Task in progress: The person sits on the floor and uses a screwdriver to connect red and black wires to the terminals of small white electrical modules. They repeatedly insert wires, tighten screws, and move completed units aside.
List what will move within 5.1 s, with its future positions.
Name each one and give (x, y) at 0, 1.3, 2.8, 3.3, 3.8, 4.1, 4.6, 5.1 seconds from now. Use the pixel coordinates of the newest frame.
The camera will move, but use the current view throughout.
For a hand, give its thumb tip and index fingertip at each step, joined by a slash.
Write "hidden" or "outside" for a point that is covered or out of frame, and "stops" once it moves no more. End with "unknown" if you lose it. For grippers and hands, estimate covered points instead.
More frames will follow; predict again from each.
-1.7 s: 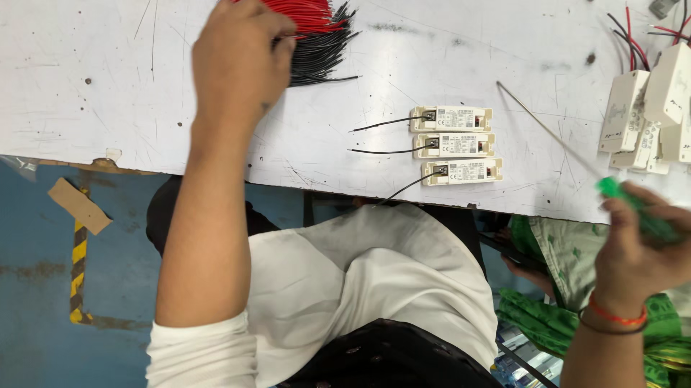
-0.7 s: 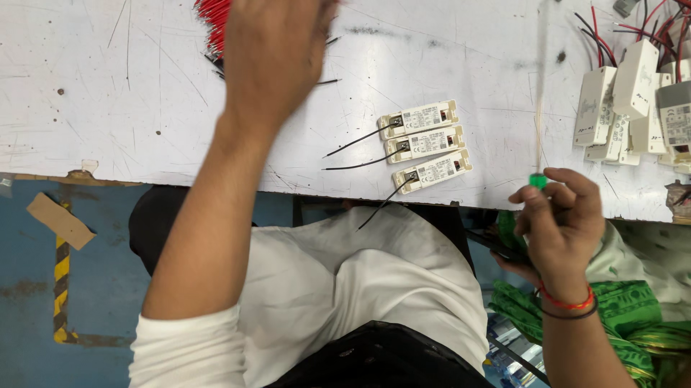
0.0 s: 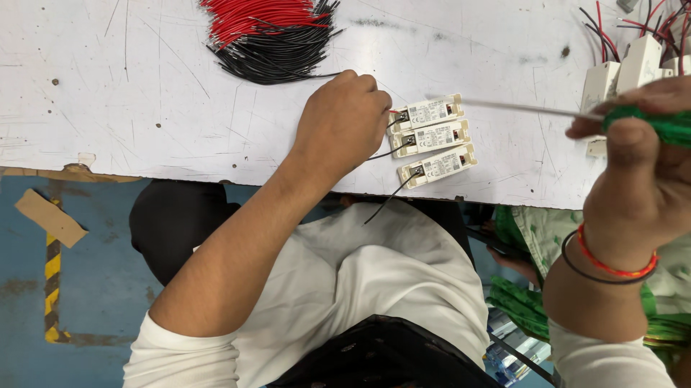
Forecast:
green-handled screwdriver: (588, 116) (539, 102) (558, 97) (548, 131) (547, 131) (548, 132) (546, 136) (542, 134)
short red wire: (392, 113) hidden (369, 115) stops
left hand: (385, 116)/(378, 116) (380, 120)/(386, 120) (268, 3)/(269, 4) (361, 84)/(357, 82) (378, 137)/(377, 125) (377, 136)/(375, 128) (381, 137)/(377, 132) (381, 141)/(378, 135)
right hand: (608, 124)/(628, 114) (557, 102)/(558, 101) (590, 99)/(581, 90) (562, 120)/(574, 114) (558, 123)/(574, 122) (555, 126)/(573, 123) (551, 129)/(551, 135) (549, 129)/(553, 129)

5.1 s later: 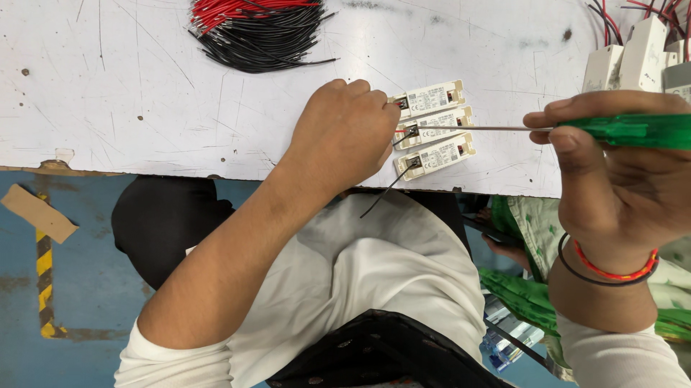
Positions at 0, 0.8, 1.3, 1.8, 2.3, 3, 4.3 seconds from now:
green-handled screwdriver: (557, 129) (556, 130) (582, 120) (587, 139) (563, 168) stops
short red wire: (398, 131) (382, 101) (372, 81) stops
left hand: (381, 134)/(377, 128) (386, 133)/(382, 136) outside (306, 4)/outside (388, 159)/(382, 154) (390, 160)/(386, 156) (390, 155)/(385, 160)
right hand: (565, 123)/(568, 124) (526, 135)/(671, 88) (608, 116)/(606, 110) (615, 129)/(611, 126) (565, 163)/(583, 150) (550, 165)/(627, 143) (521, 164)/(616, 127)

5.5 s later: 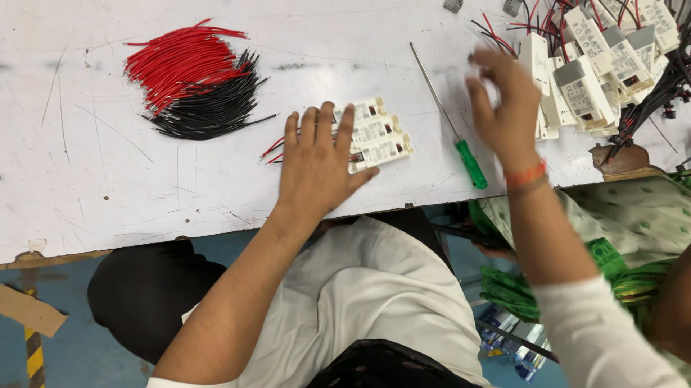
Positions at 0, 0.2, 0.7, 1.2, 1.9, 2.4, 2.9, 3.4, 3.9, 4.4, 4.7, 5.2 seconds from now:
white electrical module: (379, 153) (379, 153) (377, 151) (377, 159) (373, 160) (370, 174) (374, 178) (387, 178) (403, 188) (403, 187) (382, 155) (668, 20)
short red wire: (354, 157) (354, 157) (350, 158) (346, 164) (343, 179) (341, 190) (342, 187) (428, 107) (446, 131) (443, 129) (376, 66) hidden
small gray plastic cover: hidden hidden (418, 102) (365, 158) (355, 163) (358, 187) (364, 189) (403, 168) (400, 156) (397, 145) (395, 137) hidden
left hand: (374, 174)/(349, 107) (370, 166)/(343, 100) (341, 172)/(345, 171) (342, 173)/(338, 171) (342, 177)/(336, 171) (352, 194)/(347, 168) (352, 195)/(351, 169) (390, 202)/(367, 141) (377, 205)/(383, 159) (401, 206)/(386, 163) (392, 198)/(376, 132) (332, 130)/(325, 109)
right hand: (471, 77)/(474, 59) (451, 13)/outside (422, 115)/(412, 93) (373, 177)/(364, 158) (368, 179)/(355, 167) (367, 199)/(360, 162) (364, 190)/(362, 166) (431, 147)/(400, 149) (485, 101)/(434, 151) (442, 93)/(427, 146) (381, 168)/(384, 138) (647, 42)/(680, 13)

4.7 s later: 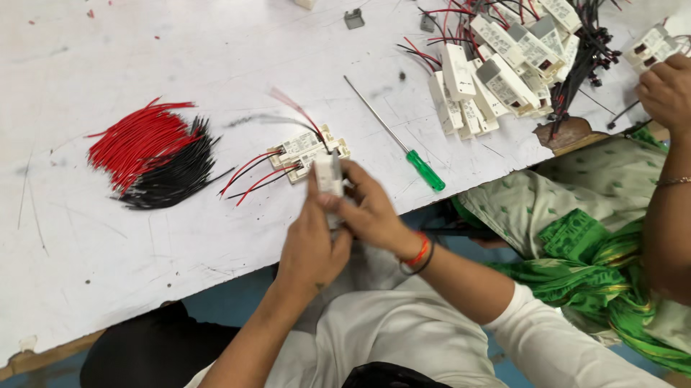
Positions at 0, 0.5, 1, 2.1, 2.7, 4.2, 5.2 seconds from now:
white electrical module: (311, 164) (311, 164) (329, 191) (336, 180) (333, 180) (338, 186) (339, 199)
white electrical module: (329, 185) (541, 12) hidden hidden hidden hidden hidden
short red wire: (263, 180) (263, 180) (301, 194) (318, 195) (311, 204) hidden (308, 220)
small gray plastic cover: hidden hidden hidden (352, 63) (354, 58) (312, 200) (318, 218)
left hand: (348, 221)/(318, 167) (280, 175)/(270, 159) (288, 194)/(282, 184) (307, 209)/(310, 205) (300, 213)/(301, 199) (300, 211)/(299, 202) (315, 225)/(309, 199)
right hand: (331, 197)/(329, 170) (531, 33)/(546, 5) outside (359, 60)/(358, 50) (352, 75)/(346, 52) (328, 214)/(312, 203) (329, 224)/(312, 196)

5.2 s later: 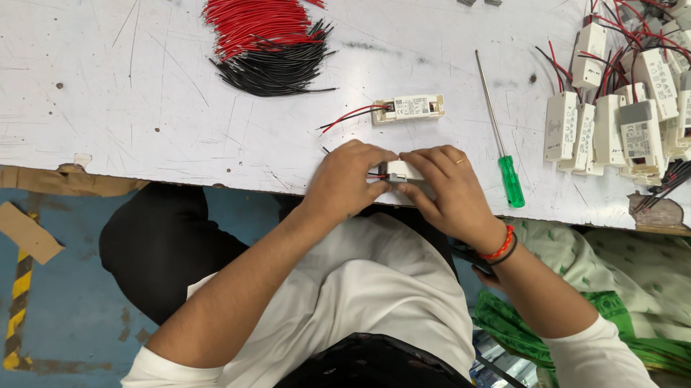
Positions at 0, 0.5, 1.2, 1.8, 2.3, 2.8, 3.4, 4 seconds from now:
white electrical module: (416, 170) (417, 173) (410, 181) (431, 165) (451, 179) (442, 178) outside hidden
short red wire: (352, 113) (352, 113) (352, 113) (352, 113) (352, 113) (352, 113) (352, 113) (387, 114)
short red wire: (373, 175) (381, 175) (427, 141) (474, 106) (514, 112) hidden hidden hidden
small gray plastic cover: (396, 178) (399, 180) (422, 171) (445, 162) hidden hidden hidden hidden
left hand: (388, 183)/(396, 155) (385, 185)/(397, 161) (388, 195)/(395, 173) (431, 191)/(415, 143) (434, 201)/(418, 189) (421, 197)/(417, 171) (413, 155)/(410, 125) (382, 128)/(389, 118)
right hand: (404, 188)/(405, 154) (399, 188)/(411, 162) (404, 189)/(404, 167) (477, 148)/(430, 149) (541, 98)/(487, 144) (528, 107)/(480, 132) (646, 117)/outside (504, 220)/(505, 207)

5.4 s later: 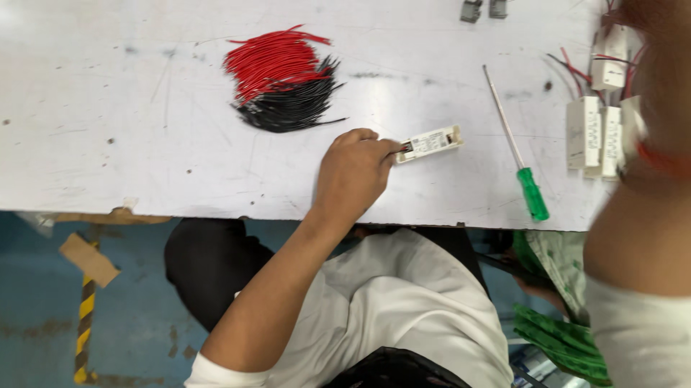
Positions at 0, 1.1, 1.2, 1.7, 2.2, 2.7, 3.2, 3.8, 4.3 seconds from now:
white electrical module: (428, 144) (430, 161) (430, 159) (432, 162) (436, 164) (436, 166) (427, 171) (431, 172) (451, 173)
short red wire: (401, 147) (403, 156) (403, 154) hidden hidden hidden hidden (400, 173) (509, 98)
small gray plastic cover: (498, 9) (404, 153) (405, 149) (411, 151) (411, 163) (408, 164) (411, 181) (415, 180) hidden
left hand: (393, 157)/(398, 146) (386, 165)/(395, 159) (385, 164)/(396, 159) (390, 163)/(396, 158) (392, 165)/(394, 162) (393, 166)/(395, 161) (406, 186)/(405, 156) (404, 183)/(407, 161) (440, 200)/(431, 141)
right hand: (558, 78)/(571, 58) (413, 168)/(409, 155) (415, 164)/(412, 153) (418, 159)/(414, 146) (411, 177)/(407, 153) (409, 180)/(406, 161) (414, 192)/(412, 163) (413, 182)/(418, 159) (509, 132)/(471, 148)

